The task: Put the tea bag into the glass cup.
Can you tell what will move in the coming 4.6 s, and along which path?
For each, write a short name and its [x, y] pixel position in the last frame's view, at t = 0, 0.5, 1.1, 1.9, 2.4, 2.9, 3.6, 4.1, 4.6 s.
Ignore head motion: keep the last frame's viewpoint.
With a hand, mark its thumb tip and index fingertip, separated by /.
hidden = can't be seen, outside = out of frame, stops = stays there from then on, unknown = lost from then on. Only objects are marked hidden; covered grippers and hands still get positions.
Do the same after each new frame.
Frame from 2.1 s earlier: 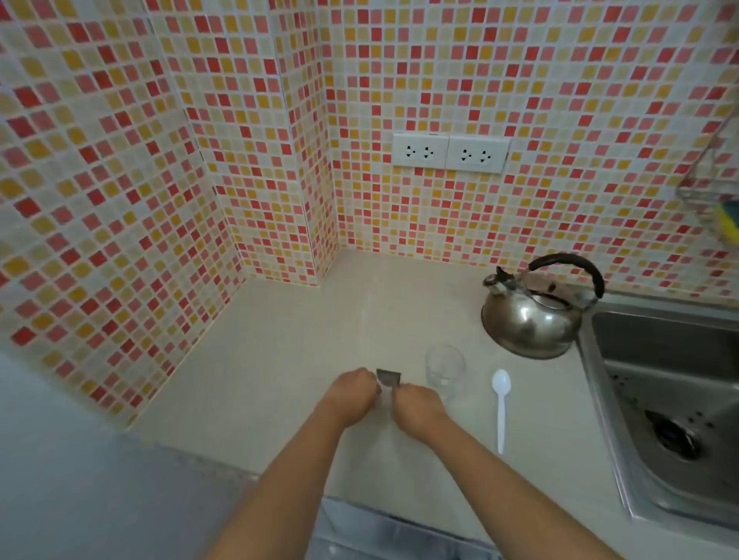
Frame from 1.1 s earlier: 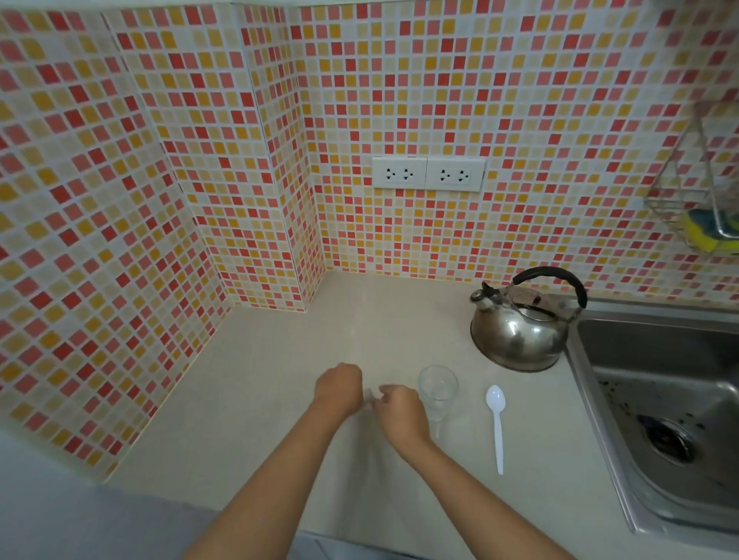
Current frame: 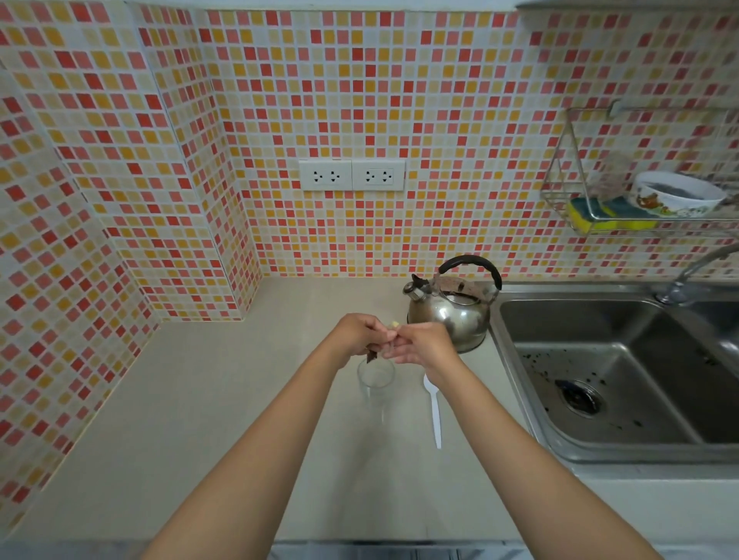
small clear plastic tea packet: [375, 349] [377, 351] [386, 342] [389, 335] [386, 334] [382, 332] [372, 329] [362, 328] [365, 336]
white plastic spoon: [435, 408] [435, 408] [435, 408] [435, 408] [435, 408] [435, 408] [433, 403] [432, 319] [410, 331]
left hand: [396, 335]/[389, 338] [385, 339]/[385, 342] [385, 336]/[384, 337] [385, 332]/[397, 314] [398, 342]/[392, 306] [396, 335]/[391, 310] [384, 333]/[376, 307] [376, 332]/[371, 304] [380, 340]/[377, 313]
right hand: [393, 328]/[389, 339] [396, 342]/[393, 352] [397, 336]/[392, 343] [396, 328]/[397, 340] [399, 318]/[398, 332] [390, 322]/[395, 329] [433, 410]/[441, 408] [447, 335]/[440, 329] [424, 339]/[418, 332]

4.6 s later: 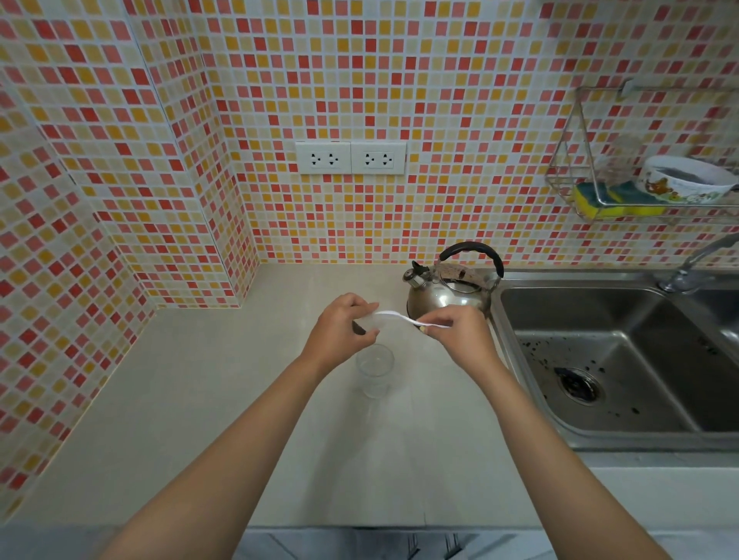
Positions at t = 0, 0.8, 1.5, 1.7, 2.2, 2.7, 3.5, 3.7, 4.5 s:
small clear plastic tea packet: [364, 324] hidden hidden hidden hidden hidden hidden [378, 332] [383, 321]
white plastic spoon: [410, 320] [406, 357] [409, 361] [411, 361] [406, 361] [445, 392] [442, 405] stops
left hand: [379, 328]/[376, 301] [359, 349]/[363, 347] [376, 353]/[378, 350] [376, 353]/[377, 350] [366, 349]/[374, 343] [368, 346]/[371, 341] [366, 346]/[374, 334] [383, 342]/[376, 308] [376, 319]/[376, 319]
right hand: [424, 327]/[418, 320] [426, 367]/[415, 363] [433, 361]/[416, 351] [433, 359]/[417, 349] [427, 359]/[415, 352] [447, 399]/[456, 404] [446, 400]/[450, 401] [420, 344]/[417, 362] [387, 323]/[387, 322]

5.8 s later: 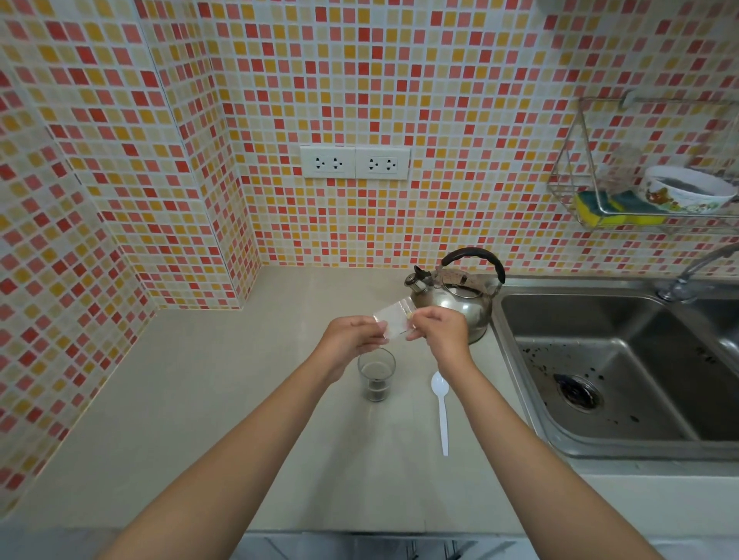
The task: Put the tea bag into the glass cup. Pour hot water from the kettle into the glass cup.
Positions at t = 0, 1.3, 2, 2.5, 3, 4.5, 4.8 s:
small clear plastic tea packet: [395, 319] [316, 394] [323, 393] stops
steel kettle with black handle: [453, 304] [453, 304] [453, 304] [453, 304] [455, 302] [464, 358] [461, 363]
left hand: [383, 326]/[385, 328] [302, 393]/[309, 384] [317, 353]/[318, 339] [424, 277]/[425, 267] [418, 273]/[415, 274] [392, 333]/[395, 325] [385, 341]/[388, 333]
right hand: [415, 323]/[410, 321] [344, 396]/[335, 389] [331, 387]/[333, 371] [460, 284]/[472, 258] [463, 263]/[458, 245] [429, 302]/[418, 287] [418, 308]/[408, 295]

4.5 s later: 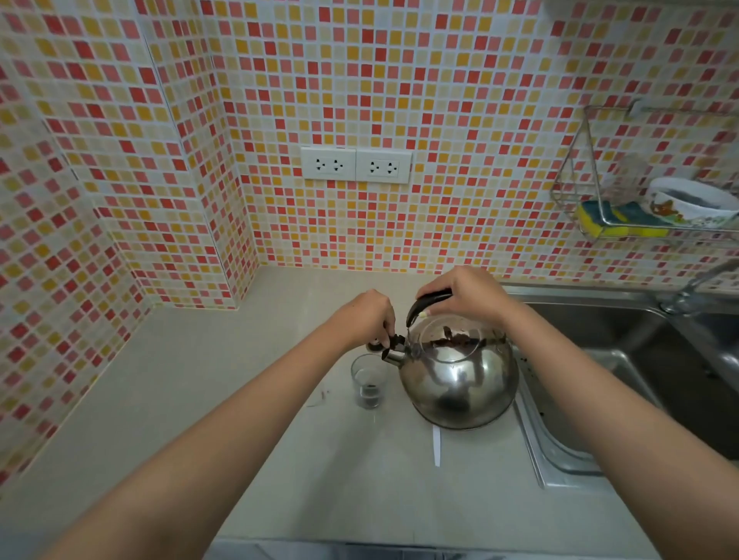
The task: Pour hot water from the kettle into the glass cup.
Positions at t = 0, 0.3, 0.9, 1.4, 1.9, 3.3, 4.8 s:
steel kettle with black handle: [458, 369] [455, 374] [458, 379] [458, 378] [462, 379] [465, 377] [458, 315]
left hand: [386, 341]/[389, 332] [379, 349]/[382, 341] [372, 354]/[378, 348] [370, 354]/[376, 348] [372, 353]/[380, 348] [374, 349]/[381, 347] [402, 283]/[405, 278]
right hand: [424, 311]/[414, 295] [413, 317]/[403, 303] [404, 325]/[397, 310] [401, 322]/[396, 310] [405, 324]/[400, 312] [407, 320]/[401, 308] [464, 261]/[455, 252]

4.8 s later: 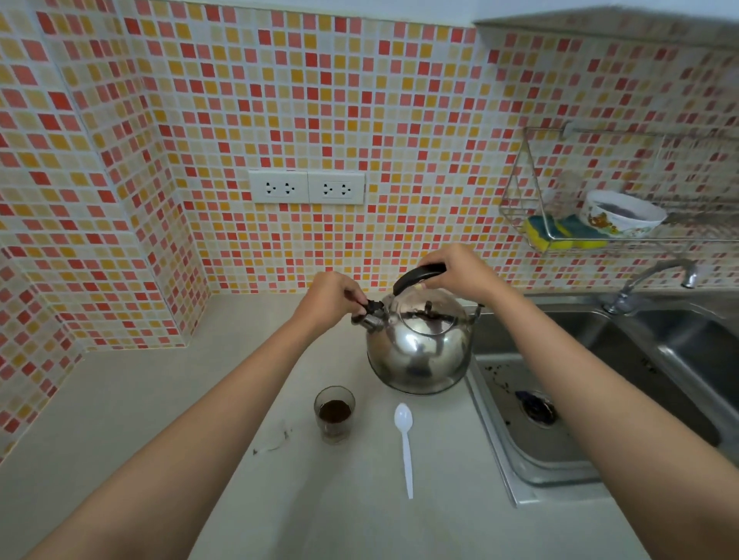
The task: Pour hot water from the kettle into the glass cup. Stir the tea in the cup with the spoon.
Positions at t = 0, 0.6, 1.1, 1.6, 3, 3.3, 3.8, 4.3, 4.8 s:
white plastic spoon: [406, 447] [406, 447] [406, 447] [406, 447] [407, 379] [356, 398] [348, 406] [345, 398] [354, 397]
steel kettle with black handle: [420, 339] [406, 332] [403, 334] [405, 333] [397, 335] stops
left hand: [361, 309]/[364, 304] [360, 301]/[364, 300] [359, 301]/[363, 301] [365, 308]/[366, 298] [339, 443]/[334, 395] stops
right hand: [422, 284]/[413, 275] [417, 293]/[407, 285] [414, 293]/[404, 282] [420, 289]/[409, 283] [412, 387]/[410, 384] [348, 403]/[347, 398] [344, 400]/[341, 406] [338, 392]/[337, 397] [351, 391]/[349, 401]

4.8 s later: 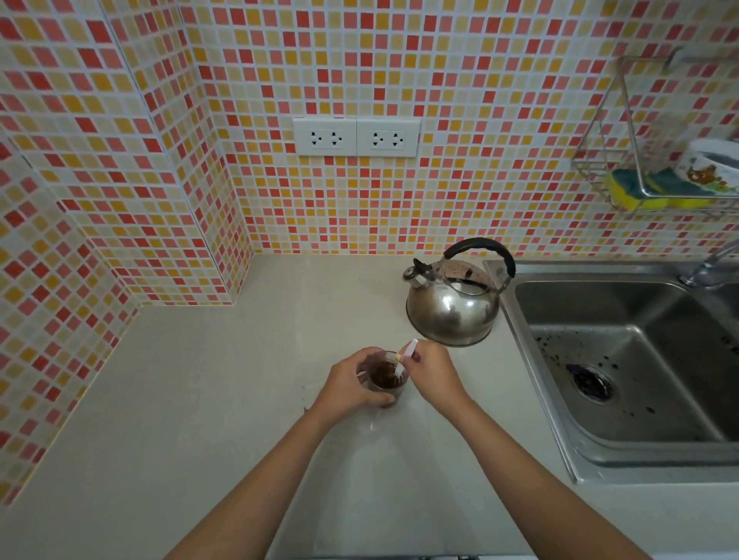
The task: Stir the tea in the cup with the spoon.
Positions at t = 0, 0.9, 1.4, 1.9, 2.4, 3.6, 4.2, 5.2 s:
right hand: [404, 357]/[402, 367] [391, 365]/[386, 365] [400, 357]/[397, 364] [388, 365]/[384, 365] [404, 357]/[403, 365] [399, 358]/[397, 360] [393, 360]/[393, 367] [392, 359]/[389, 366]

